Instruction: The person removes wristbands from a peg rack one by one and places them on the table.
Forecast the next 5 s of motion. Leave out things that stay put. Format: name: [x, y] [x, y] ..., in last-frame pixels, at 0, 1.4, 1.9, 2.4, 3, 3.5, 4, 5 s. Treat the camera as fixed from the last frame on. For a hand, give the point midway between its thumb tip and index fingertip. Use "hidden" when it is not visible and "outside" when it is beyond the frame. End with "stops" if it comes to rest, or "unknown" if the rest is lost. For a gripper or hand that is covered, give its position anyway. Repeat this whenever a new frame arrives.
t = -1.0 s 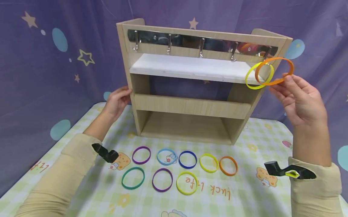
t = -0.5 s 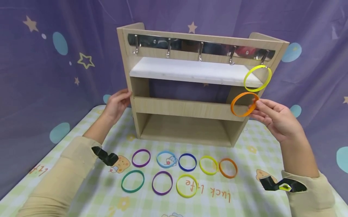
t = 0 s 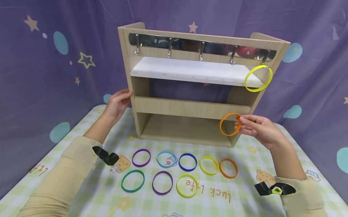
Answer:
orange wristband: [231, 124] [211, 178] [212, 190] stops
right hand: [235, 121] [211, 171] [214, 181] [220, 167] [229, 145] [239, 128] [257, 107] [261, 86]

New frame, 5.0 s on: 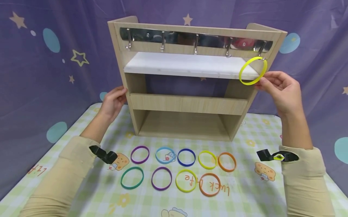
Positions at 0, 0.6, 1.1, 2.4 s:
yellow wristband: [253, 71] [253, 71] [259, 72] [240, 131]
right hand: [257, 79] [257, 74] [262, 75] [242, 129]

